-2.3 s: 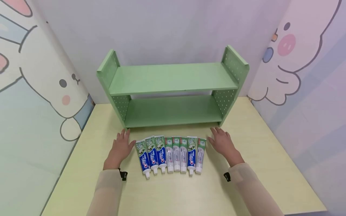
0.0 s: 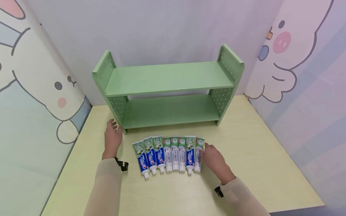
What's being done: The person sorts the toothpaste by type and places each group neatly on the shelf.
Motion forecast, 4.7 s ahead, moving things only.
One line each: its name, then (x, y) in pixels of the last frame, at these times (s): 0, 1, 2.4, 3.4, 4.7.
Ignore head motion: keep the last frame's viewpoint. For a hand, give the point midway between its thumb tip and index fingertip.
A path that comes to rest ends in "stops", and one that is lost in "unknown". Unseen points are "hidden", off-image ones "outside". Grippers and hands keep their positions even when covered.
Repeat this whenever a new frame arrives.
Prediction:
white and green toothpaste tube: (199, 155) (199, 155) (198, 154) (200, 153) (201, 138)
right hand: (204, 150) (201, 157) (200, 157) (200, 156) (202, 140)

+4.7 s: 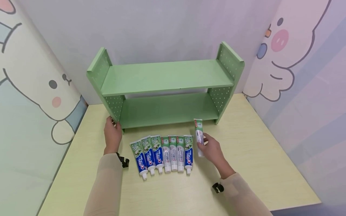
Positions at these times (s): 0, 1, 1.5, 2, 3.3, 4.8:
white and green toothpaste tube: (200, 137) (203, 122) (202, 118) (202, 114) (200, 108) (200, 106)
right hand: (201, 139) (204, 124) (204, 119) (203, 115) (202, 108) (202, 106)

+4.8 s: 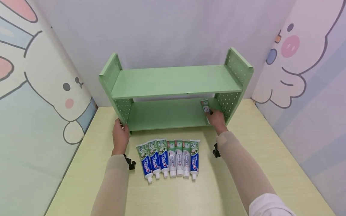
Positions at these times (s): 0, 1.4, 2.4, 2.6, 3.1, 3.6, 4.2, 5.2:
right hand: (209, 110) (211, 110) (207, 121) (206, 123) (203, 130) (203, 136) (201, 144) (198, 154)

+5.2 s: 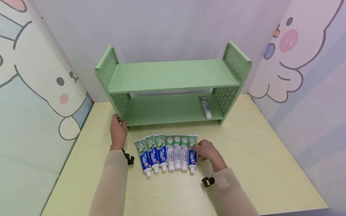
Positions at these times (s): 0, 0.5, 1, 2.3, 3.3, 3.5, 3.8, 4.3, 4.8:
blue and green Crest toothpaste tube: (192, 154) (192, 154) (192, 154) (194, 153) (196, 150) (197, 149) (198, 147) (199, 143) (202, 139)
right hand: (196, 149) (194, 152) (192, 154) (194, 152) (197, 148) (197, 146) (199, 144) (200, 140) (202, 135)

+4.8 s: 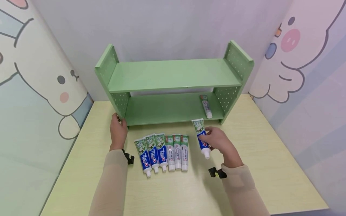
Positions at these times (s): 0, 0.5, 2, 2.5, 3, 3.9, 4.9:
blue and green Crest toothpaste tube: (202, 139) (205, 133) (216, 113) (217, 102) (219, 92) (218, 80) (216, 73)
right hand: (203, 135) (206, 129) (218, 108) (219, 97) (220, 87) (220, 73) (219, 67)

